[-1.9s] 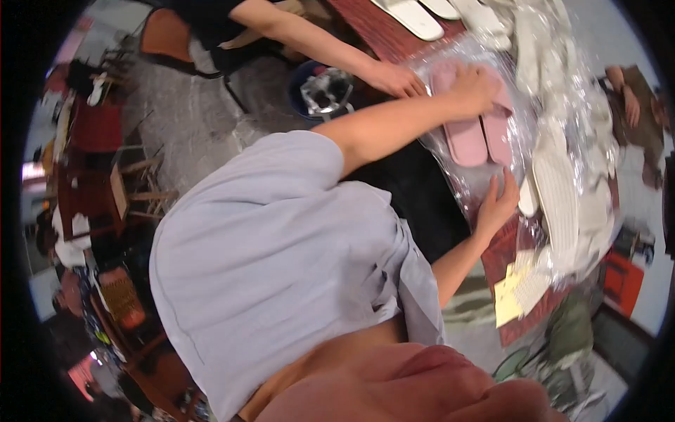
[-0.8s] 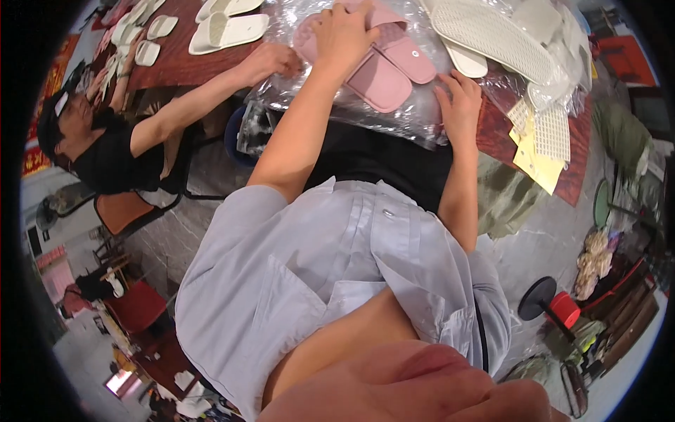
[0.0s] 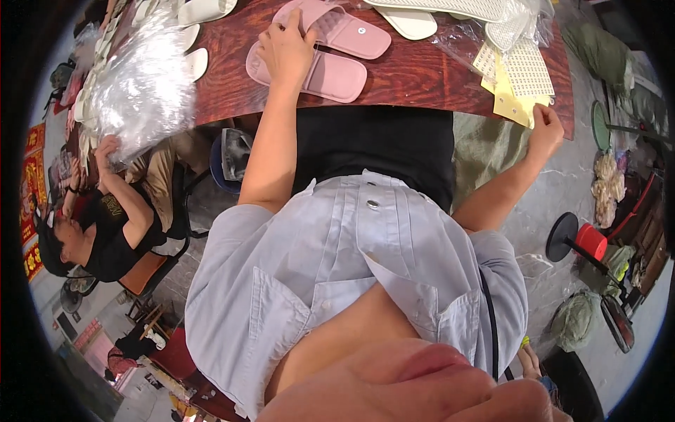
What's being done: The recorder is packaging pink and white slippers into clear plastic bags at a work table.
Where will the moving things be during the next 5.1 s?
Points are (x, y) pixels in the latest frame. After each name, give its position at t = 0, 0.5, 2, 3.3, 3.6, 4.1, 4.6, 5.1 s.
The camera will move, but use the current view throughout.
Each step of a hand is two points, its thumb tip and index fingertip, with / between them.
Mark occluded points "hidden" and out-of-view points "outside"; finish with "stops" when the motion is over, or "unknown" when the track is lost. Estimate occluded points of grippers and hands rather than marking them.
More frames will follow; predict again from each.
pair of pink slippers: (320, 51) (322, 55) (326, 49) (330, 46) (315, 49) (313, 48) (235, 26) (246, 10)
small round size sticker: hidden hidden (363, 79) (361, 76) (350, 77) (345, 75) (271, 31) (266, 25)
left hand: (314, 31)/(299, 11) (323, 35)/(302, 10) (335, 38)/(312, 11) (341, 34)/(321, 10) (318, 36)/(298, 14) (312, 35)/(292, 14) outside outside
right hand: (535, 109)/(540, 107) (521, 113)/(525, 111) (371, 85)/(373, 75) (379, 77)/(375, 70) (399, 67)/(394, 59) (423, 62)/(421, 56) (421, 58)/(418, 53) (362, 39)/(361, 19)

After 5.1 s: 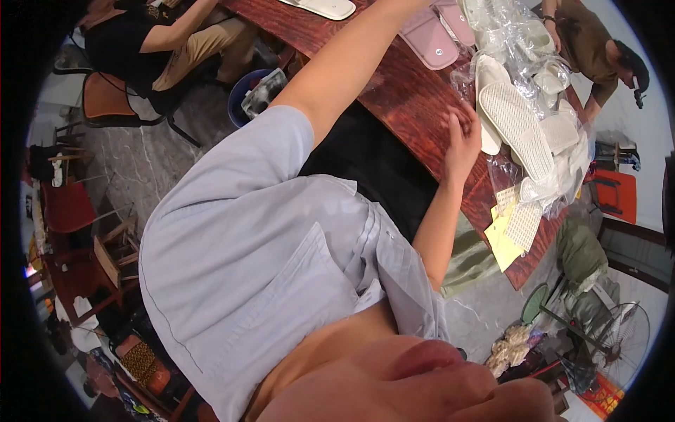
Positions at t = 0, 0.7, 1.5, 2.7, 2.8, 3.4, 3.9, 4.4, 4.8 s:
pair of pink slippers: (435, 27) (447, 46) outside outside stops
white slipper: (517, 132) (517, 132) (517, 132) (517, 132) (517, 132) (496, 121) (410, 99) (417, 115) (412, 95)
white slipper: (487, 105) (487, 105) (487, 105) (487, 105) (487, 105) (487, 105) (487, 105) (471, 103) (453, 81)
clear plastic bag: hidden hidden hidden hidden hidden hidden (463, 52) (463, 52) (417, 10)
small round size sticker: (439, 52) (458, 88) (321, 2) hidden hidden hidden hidden hidden hidden
left hand: outside (468, 15)/outside outside (421, 121)/(434, 119) (421, 121)/(433, 118) (455, 91)/(468, 59) (369, 47)/(374, 28) (457, 41)/(444, 14) (401, 2)/outside
right hand: (453, 116)/(464, 104) (443, 87)/(465, 81) (446, 143)/(451, 128) (509, 319)/(510, 322) (505, 309)/(508, 312) (505, 156)/(533, 143) (392, 160)/(407, 135) (431, 119)/(437, 108) (436, 97)/(431, 87)

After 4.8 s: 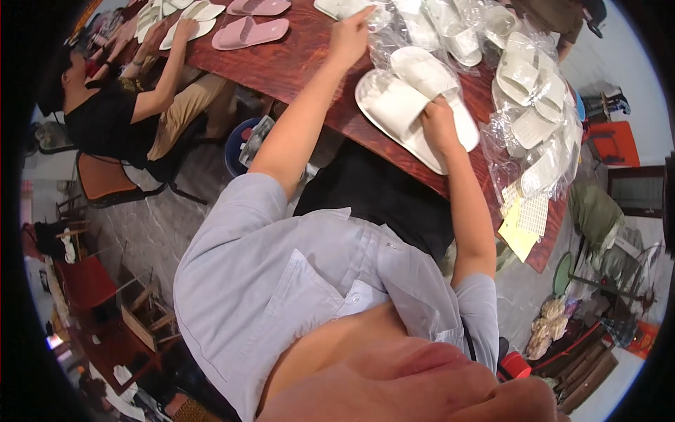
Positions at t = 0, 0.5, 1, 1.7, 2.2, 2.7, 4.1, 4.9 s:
white slipper: (401, 118) (419, 183) (442, 188) (436, 152) (436, 116) (435, 114) (406, 106) (406, 106)
white slipper: (436, 92) (438, 138) (467, 156) (464, 116) (474, 96) (471, 95) (466, 129) (466, 129)
clear plastic bag: (388, 42) (360, 83) (291, 58) (140, 132) (154, 129) (152, 108) (316, 104) (320, 110)
left hand: (367, 25)/(374, 8) (325, 94)/(326, 87) (303, 88)/(293, 80) (216, 74)/(203, 55) (134, 128)/(116, 147) (175, 124)/(171, 127) (376, 92)/(371, 74) (372, 104)/(361, 69)
right hand: (423, 113)/(417, 104) (440, 173)/(430, 162) (464, 182)/(457, 171) (463, 153)/(458, 138) (457, 112)/(461, 111) (455, 112)/(459, 114) (436, 110)/(450, 79) (384, 144)/(374, 117)

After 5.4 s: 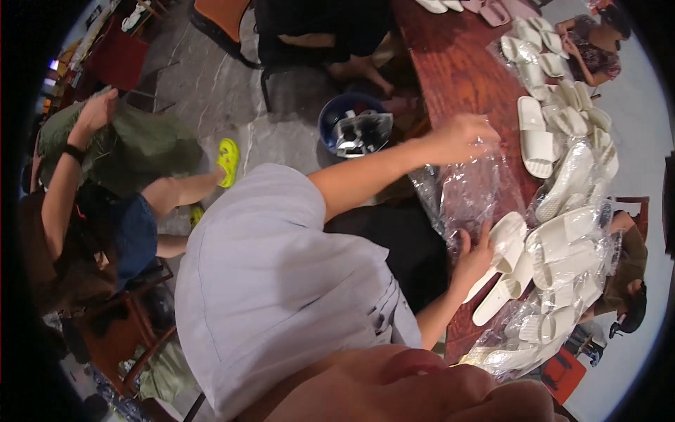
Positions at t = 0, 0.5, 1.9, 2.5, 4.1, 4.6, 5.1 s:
white slipper: (500, 250) (500, 250) (500, 250) (494, 254) (514, 316) (500, 275) (488, 228)
white slipper: (504, 290) (504, 290) (504, 290) (512, 280) (536, 314) (522, 266) (519, 223)
clear plastic bag: (464, 190) (458, 182) (455, 170) (461, 173) (467, 188) (462, 224) (471, 285)
left hand: (487, 153)/(497, 140) (410, 8)/(409, 3) (479, 231)/(503, 209) (482, 209)/(492, 196) (468, 241)/(497, 220) (488, 291)/(506, 284) (450, 303)/(457, 293)
right hand: (465, 234)/(488, 222) (460, 238)/(483, 225) (465, 240)/(478, 230) (482, 270)/(488, 261) (514, 315)/(523, 306) (511, 256)/(513, 238) (498, 229)/(497, 220)

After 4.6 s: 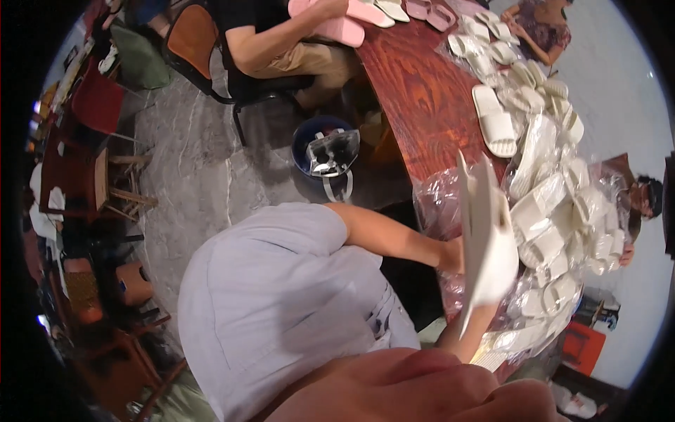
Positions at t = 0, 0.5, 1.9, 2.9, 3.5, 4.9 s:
white slipper: (478, 248) (457, 211) (460, 245) (461, 273) stops
white slipper: (501, 237) (491, 201) (488, 238) (490, 284) stops
clear plastic bag: (439, 216) (461, 275) (438, 281) stops
left hand: (479, 275)/(497, 265) (446, 297)/(451, 287) (426, 191)/(442, 181) (471, 324)/(490, 324) (411, 418)/(432, 404) (401, 416)/(422, 396)
right hand: (492, 234)/(490, 217) (476, 215)/(474, 206) (468, 254)/(469, 242) (461, 285)/(466, 279) (493, 357)/(496, 355) (469, 362)/(471, 363)

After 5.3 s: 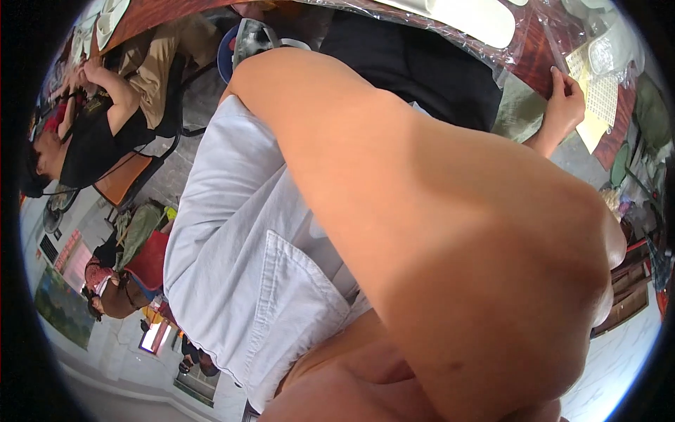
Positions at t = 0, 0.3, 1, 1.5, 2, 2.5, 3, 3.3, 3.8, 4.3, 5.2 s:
white slipper: (459, 15) (459, 15) (459, 15) (459, 15) (459, 15) (459, 15) (459, 15) (459, 15) outside outside outside
left hand: (485, 320)/(519, 256) (479, 321)/(517, 251) (461, 355)/(510, 280) (454, 378)/(510, 300) (442, 380)/(508, 290) (426, 396)/(504, 310) (467, 351)/(511, 333) (513, 59)/(549, 40) outside outside outside
right hand: (554, 71)/(560, 75) (551, 65)/(556, 71) (491, 28)/(497, 24) (497, 27)/(502, 24) (499, 33)/(502, 29) (500, 45)/(499, 32) (493, 45)/(494, 29) (497, 43)/(498, 34) (520, 26)/(520, 17) (528, 32)/(528, 22) (523, 42)/(526, 29)

